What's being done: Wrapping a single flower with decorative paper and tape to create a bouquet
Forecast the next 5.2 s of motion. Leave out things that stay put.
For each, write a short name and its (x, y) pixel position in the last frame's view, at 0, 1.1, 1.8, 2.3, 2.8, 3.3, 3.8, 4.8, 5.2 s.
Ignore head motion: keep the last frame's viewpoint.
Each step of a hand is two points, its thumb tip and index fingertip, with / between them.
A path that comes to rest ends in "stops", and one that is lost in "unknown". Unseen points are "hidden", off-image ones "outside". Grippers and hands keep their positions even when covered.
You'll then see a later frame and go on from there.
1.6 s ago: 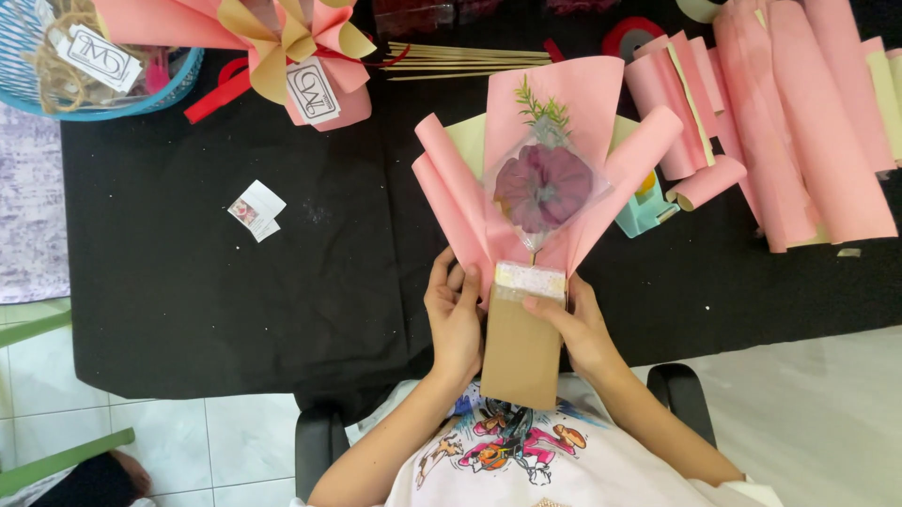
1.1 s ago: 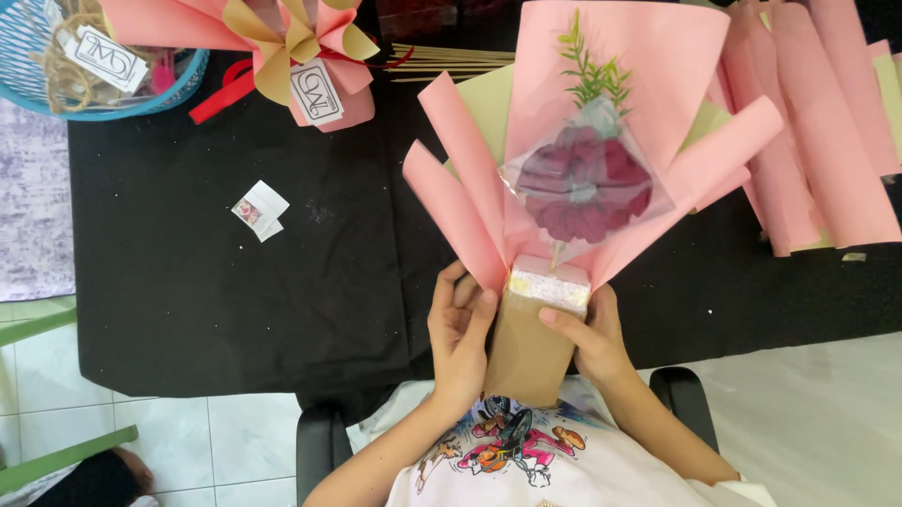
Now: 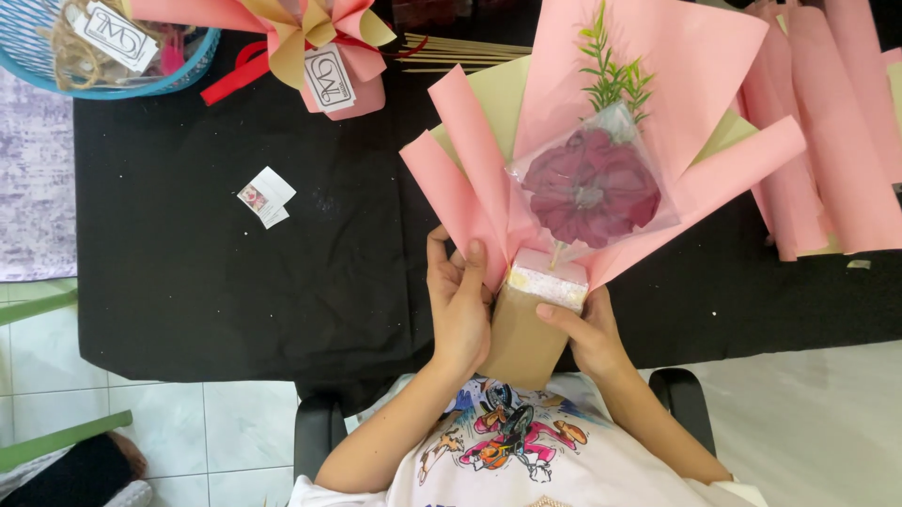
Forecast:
flower bouquet in pink paper with cardboard base: (575, 225) (566, 215) (555, 216) (551, 218) (543, 198) (515, 203) stops
curled pink and tan paper sheet: (448, 201) (459, 199) (445, 197) (448, 191) (385, 221) (334, 245) (261, 255) stops
pink and pale yellow paper sheet: (865, 82) (865, 82) (865, 82) (865, 82) (865, 82) (865, 82) (865, 82) (893, 88) outside
left hand: (474, 248)/(465, 229) (519, 291)/(495, 244) (481, 265)/(479, 251) (486, 261)/(482, 251) (375, 258)/(373, 242) (365, 270)/(285, 219) (305, 246)/(234, 195) (750, 172)/(790, 162) (864, 90)/(856, 61)
right hand: (535, 310)/(549, 261) (534, 297)/(547, 254) (526, 302)/(533, 256) (525, 293)/(531, 254) (540, 273)/(545, 227) (566, 258)/(594, 208) (835, 185)/(886, 127) (869, 145)/outside outside

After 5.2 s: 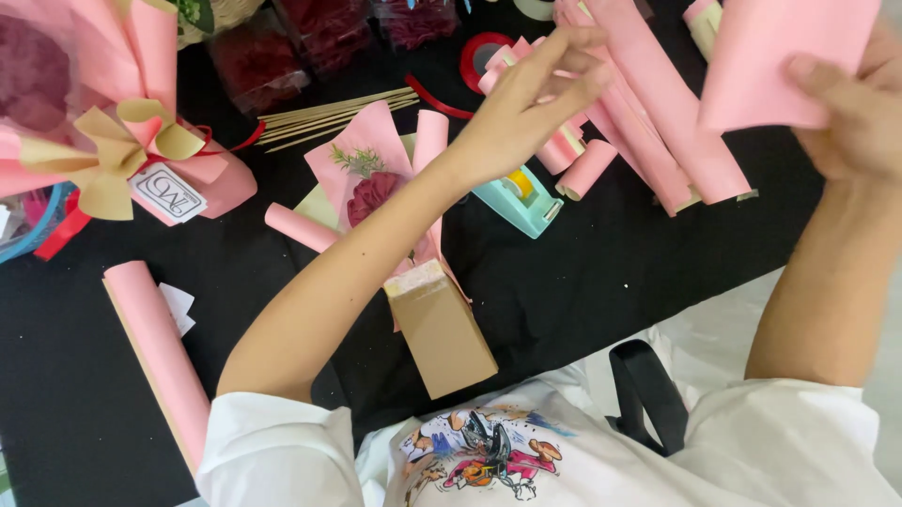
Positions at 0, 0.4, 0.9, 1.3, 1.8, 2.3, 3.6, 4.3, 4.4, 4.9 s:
flower bouquet in pink paper with cardboard base: (403, 246) (403, 246) (403, 246) (403, 246) (403, 246) (403, 246) (403, 246) (412, 238) (435, 236) (441, 246)
pink and pale yellow paper sheet: (786, 59) (449, 120) (306, 217) (309, 215) (393, 293) (322, 287) (270, 289) (243, 338) (253, 320) (266, 298)
left hand: (600, 82)/(606, 50) (513, 238)/(379, 105) (372, 249)/(318, 190) (333, 224)/(312, 189) (349, 353)/(369, 316) (340, 355)/(342, 280) (321, 292)/(293, 276) (288, 344)/(273, 334) (298, 331)/(288, 318) (367, 321)/(362, 301)
right hand: (784, 68)/(792, 14) (502, 216)/(504, 150) (393, 301)/(397, 247) (422, 284)/(432, 262) (491, 170)/(523, 48) (363, 209)/(316, 107) (400, 306)/(417, 262) (422, 316)/(432, 257) (437, 335)/(443, 264) (437, 354)/(439, 283)

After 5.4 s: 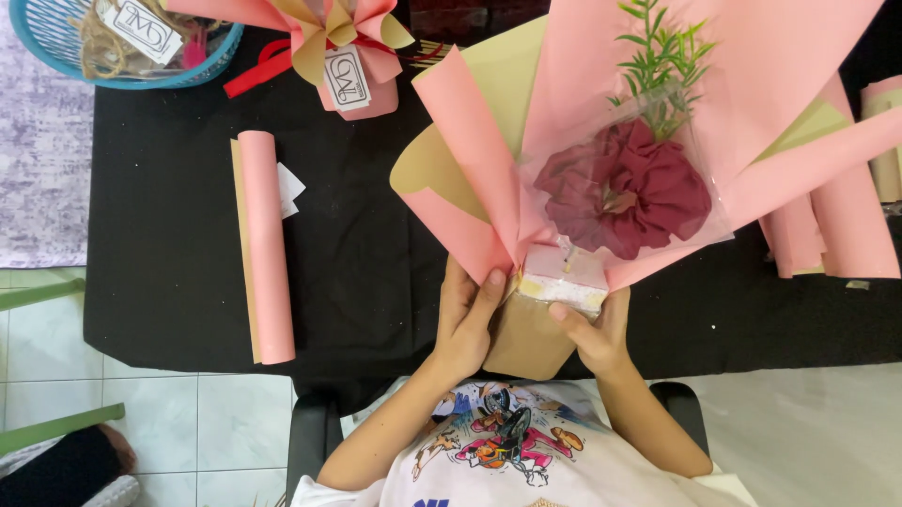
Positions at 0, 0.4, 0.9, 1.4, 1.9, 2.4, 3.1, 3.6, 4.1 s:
flower bouquet in pink paper with cardboard base: (592, 218) (583, 212) (588, 196) (543, 224) (562, 223) (533, 233) (625, 249) (595, 232) (583, 221)
pink and pale yellow paper sheet: (444, 208) (447, 192) (464, 196) (463, 237) (469, 220) (456, 223) (489, 218) (460, 203) (455, 194)
left hand: (494, 277)/(478, 225) (493, 263)/(496, 235) (494, 276)/(493, 252) (480, 276)/(472, 256) (494, 282)/(484, 254) (491, 266)/(486, 252) (537, 319)/(507, 273) (484, 275)/(487, 265) (508, 290)/(495, 265)
right hand: (547, 313)/(564, 267) (534, 305)/(553, 260) (563, 292)/(574, 251) (536, 284)/(549, 252) (539, 296)/(572, 250) (522, 285)/(540, 250) (542, 314)/(587, 271) (536, 312)/(563, 280) (529, 298)/(559, 265)

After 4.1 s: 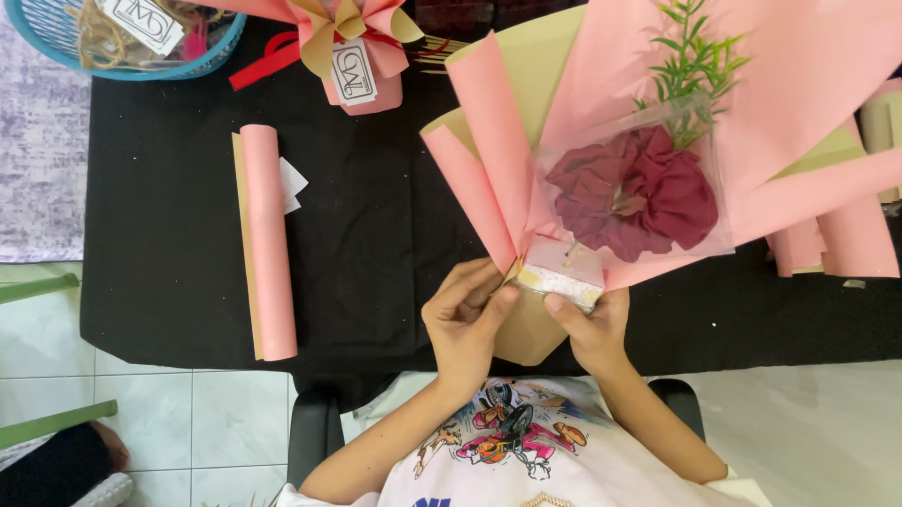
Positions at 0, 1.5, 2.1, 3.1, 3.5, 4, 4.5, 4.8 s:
flower bouquet in pink paper with cardboard base: (603, 218) (526, 173) (571, 210) (564, 178) (598, 142) (601, 120) (620, 117) (630, 112)
pink and pale yellow paper sheet: (467, 190) (389, 177) (420, 207) (411, 193) (484, 144) (549, 169) (570, 166) (576, 169)
small strip of clear tape: hidden hidden hidden hidden (683, 239) (708, 255) (564, 239) (571, 229)
left hand: (519, 287)/(505, 262) (494, 295)/(457, 250) (511, 311)/(482, 268) (513, 294)/(472, 257) (534, 273)/(503, 249) (530, 260)/(528, 218) (543, 245)/(542, 210) (554, 238)/(549, 208)
right hand: (537, 295)/(568, 263) (736, 216)/(749, 196) (702, 233)/(695, 231) (716, 247)/(709, 249) (679, 238)/(683, 236) (716, 262)/(721, 261) (573, 239)/(573, 237) (577, 227)/(582, 225)

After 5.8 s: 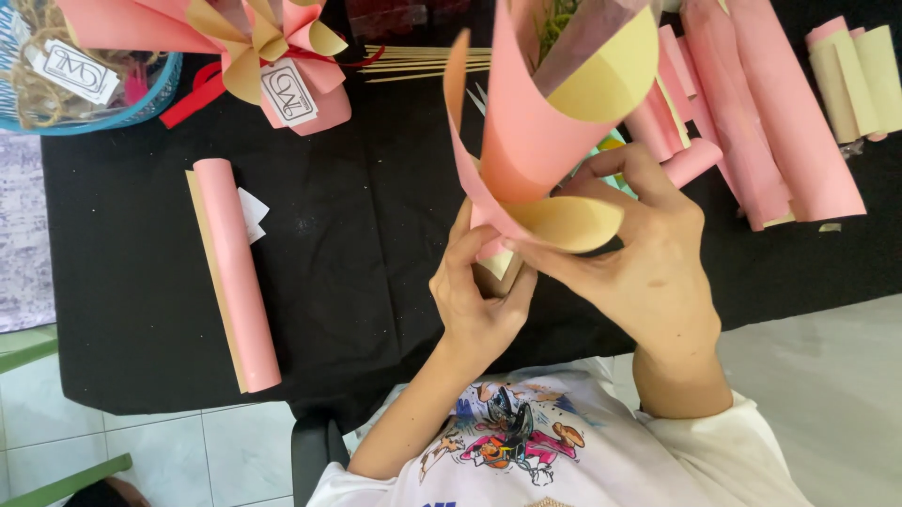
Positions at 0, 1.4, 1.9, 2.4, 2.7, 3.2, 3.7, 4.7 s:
flower bouquet in pink paper with cardboard base: (550, 113) (514, 120) (576, 101) (546, 118) (553, 108) (591, 96) (643, 74) (499, 133)
pink and pale yellow paper sheet: (514, 211) (448, 188) (558, 137) (418, 170) (391, 155) (489, 236) (453, 217) (447, 205)
left hand: (523, 254)/(491, 235) (516, 242)/(429, 215) (444, 223)/(462, 177) (516, 252)/(426, 203) (526, 285)/(415, 182) (461, 208)/(424, 142) (420, 220)/(403, 173) (455, 213)/(425, 177)
right hand: (517, 231)/(557, 202) (516, 240)/(531, 204) (502, 192)/(485, 197) (582, 187)/(650, 128) (541, 230)/(554, 154) (544, 207)/(615, 123) (573, 173)/(685, 111) (529, 204)/(538, 194)

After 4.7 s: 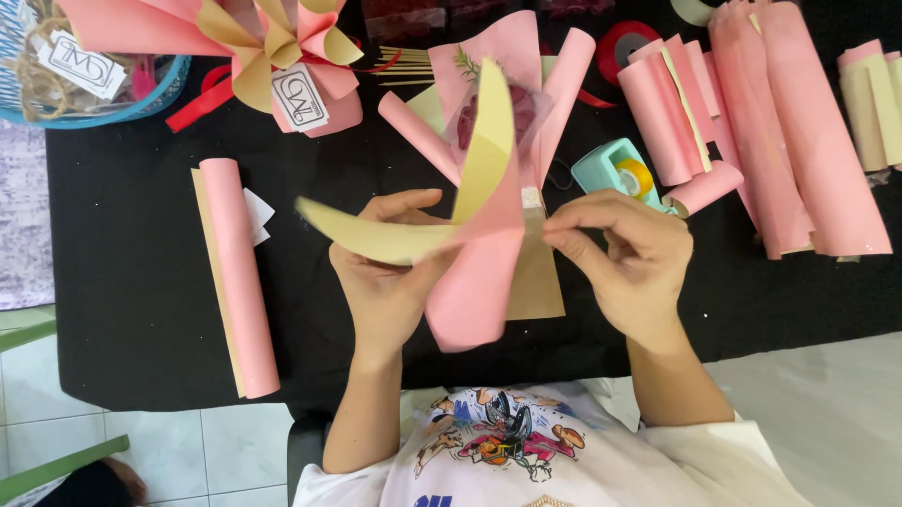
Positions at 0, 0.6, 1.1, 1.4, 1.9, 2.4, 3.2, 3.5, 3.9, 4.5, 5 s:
flower bouquet in pink paper with cardboard base: (519, 162) (519, 162) (519, 162) (519, 162) (519, 162) (519, 162) (519, 162) (519, 162) (519, 162) (567, 198) (570, 208)
pink and pale yellow paper sheet: (458, 232) (263, 197) (261, 195) (279, 206) (438, 246) (478, 191) (465, 203) (462, 212) (369, 245) (389, 200) (430, 194)
small strip of clear tape: (533, 227) (665, 252) (654, 230) hidden hidden hidden hidden hidden hidden hidden hidden
left hand: (466, 241)/(437, 202) (331, 259)/(310, 258) (353, 267)/(325, 241) (364, 270)/(341, 244) (479, 264)/(502, 203) (409, 260)/(435, 176) (496, 225)/(450, 178) (479, 223)/(435, 186) (401, 266)/(365, 248) (426, 242)/(403, 223) (482, 256)/(464, 236)
right hand: (542, 234)/(553, 226) (679, 250)/(687, 243) (655, 227)/(670, 225) (647, 220)/(681, 217) (554, 282)/(523, 258) (505, 263)/(530, 205) (513, 273)/(515, 251) (509, 273)/(514, 261) (550, 216)/(569, 209) (521, 298)/(540, 234) (539, 312)/(557, 250)

